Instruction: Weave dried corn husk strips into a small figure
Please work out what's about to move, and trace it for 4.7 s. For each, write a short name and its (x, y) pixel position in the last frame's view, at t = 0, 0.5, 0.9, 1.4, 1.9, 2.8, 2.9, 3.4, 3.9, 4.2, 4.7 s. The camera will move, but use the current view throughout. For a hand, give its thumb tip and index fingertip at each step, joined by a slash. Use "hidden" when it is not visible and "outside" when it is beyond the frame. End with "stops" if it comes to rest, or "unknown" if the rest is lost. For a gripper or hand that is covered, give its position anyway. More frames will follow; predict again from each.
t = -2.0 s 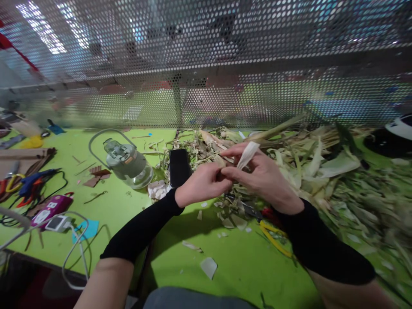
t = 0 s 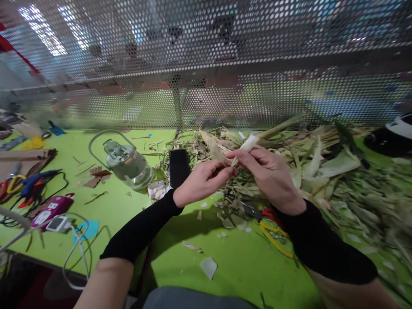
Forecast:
woven corn husk figure: (236, 160) (236, 165) (238, 166) (221, 155) (228, 151) (235, 154) (234, 155) (235, 151) (228, 153) (227, 154) (223, 156)
left hand: (235, 168)/(232, 176) (233, 174)/(230, 183) (243, 175)/(240, 186) (225, 158)/(223, 155) (226, 155)/(221, 165) (227, 163)/(229, 162) (225, 162)/(227, 162) (227, 166)/(223, 174) (231, 159)/(227, 157) (231, 157)/(227, 154) (230, 157)/(224, 158)
right hand: (235, 149)/(226, 157) (227, 154)/(232, 162) (228, 150)/(234, 159) (223, 158)/(222, 157) (224, 157)/(224, 155) (234, 161)/(230, 157) (231, 163)/(228, 160) (233, 157)/(233, 161) (234, 160)/(222, 158) (233, 154)/(232, 157) (228, 156)/(227, 165)

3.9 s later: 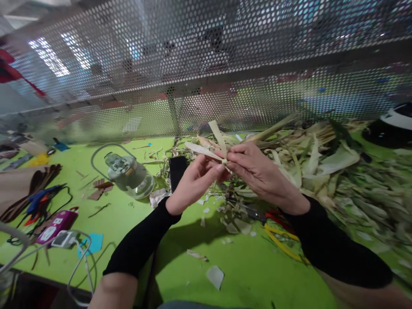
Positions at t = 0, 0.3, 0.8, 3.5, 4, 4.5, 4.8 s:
woven corn husk figure: (223, 158) (222, 159) (219, 161) (230, 179) (234, 181) (224, 169) (216, 157)
left hand: (225, 164)/(223, 162) (226, 162)/(223, 159) (225, 162)/(220, 163) (242, 179)/(231, 182) (246, 180)/(233, 182) (235, 167)/(225, 171) (226, 162)/(219, 158)
right hand: (228, 164)/(218, 163) (227, 159)/(228, 161) (222, 161)/(223, 169) unknown

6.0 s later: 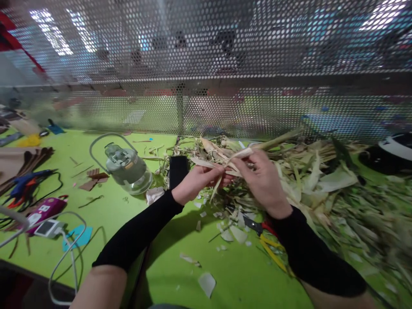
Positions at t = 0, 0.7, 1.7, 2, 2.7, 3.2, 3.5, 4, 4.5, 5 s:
woven corn husk figure: (225, 166) (220, 161) (219, 168) (219, 165) (223, 168) (225, 170) (219, 161) (222, 169) (225, 165) (217, 170)
left hand: (229, 165)/(230, 172) (226, 160)/(223, 158) (225, 175)/(219, 173) (227, 171)/(218, 173) (234, 168)/(228, 175) (230, 169)/(227, 171) (221, 160)/(220, 161) (225, 181)/(224, 182) (231, 171)/(228, 176) (225, 173)/(221, 177)
right hand: (233, 158)/(232, 161) (221, 174)/(215, 174) (222, 170)/(222, 173) unknown

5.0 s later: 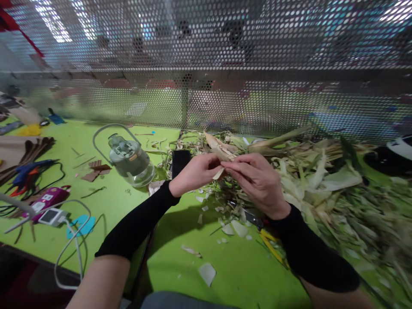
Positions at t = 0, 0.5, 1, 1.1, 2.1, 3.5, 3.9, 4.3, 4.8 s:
woven corn husk figure: (223, 166) (230, 163) (232, 167) (231, 168) (232, 170) (236, 164) (228, 155) (227, 155) (235, 162)
left hand: (230, 168)/(226, 173) (230, 168)/(233, 176) (238, 171)/(232, 180) (240, 172)/(233, 180) (231, 170)/(235, 177) (240, 173)/(239, 174) (232, 157)/(228, 153) (230, 156)/(226, 152) (239, 166)/(231, 162)
right hand: (228, 168)/(220, 163) (229, 165)/(226, 157) (236, 161)/(225, 158) (234, 162)/(222, 154) (234, 174)/(229, 176) (241, 168)/(232, 169) (234, 163)/(235, 168) (217, 175)/(225, 185) (247, 148)/(239, 154)

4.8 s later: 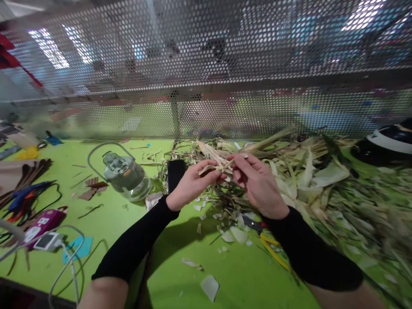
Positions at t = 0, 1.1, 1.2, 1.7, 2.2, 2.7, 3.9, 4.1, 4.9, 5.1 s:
woven corn husk figure: (223, 168) (221, 168) (222, 169) (231, 173) (220, 165) (222, 164) (218, 165) (219, 167) (226, 169) (223, 168)
left hand: (226, 171)/(219, 168) (223, 165)/(218, 170) (224, 167)/(217, 176) (232, 182)/(226, 189) (224, 164)/(219, 169) (223, 166)/(219, 173) (217, 167)/(216, 173) (216, 169)/(217, 173) (219, 173)/(215, 176) (228, 172)/(222, 170)
right hand: (231, 154)/(226, 160) (221, 162)/(220, 164) (218, 165)/(217, 164) (217, 165)/(225, 166) (217, 163)/(218, 166) (224, 161)/(224, 163) (218, 166)/(218, 165) (217, 170)/(213, 169) (223, 159)/(221, 164) (219, 164)/(220, 163)

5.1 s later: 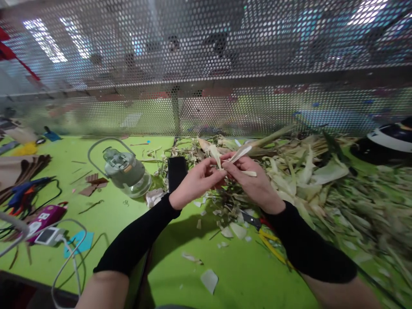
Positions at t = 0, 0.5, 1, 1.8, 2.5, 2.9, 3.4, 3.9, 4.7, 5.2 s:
woven corn husk figure: (225, 165) (216, 161) (219, 167) (217, 160) (219, 165) (218, 160) (221, 158) (219, 165) (224, 162) (224, 169)
left hand: (229, 169)/(223, 167) (217, 164)/(214, 168) (226, 171)/(218, 176) (218, 161)/(216, 162) (222, 165)/(216, 166) (220, 163)/(218, 159) (217, 164)/(218, 155) (220, 166)/(221, 164) (223, 162)/(224, 160) (224, 173)/(221, 171)
right hand: (221, 160)/(221, 160) (220, 160)/(226, 177) (217, 163)/(217, 168) (213, 169)/(217, 170) (222, 165)/(221, 175) (226, 159)/(228, 164) (215, 167)/(221, 176) (220, 173)/(228, 190) (229, 161)/(227, 164) (223, 167)/(229, 181)

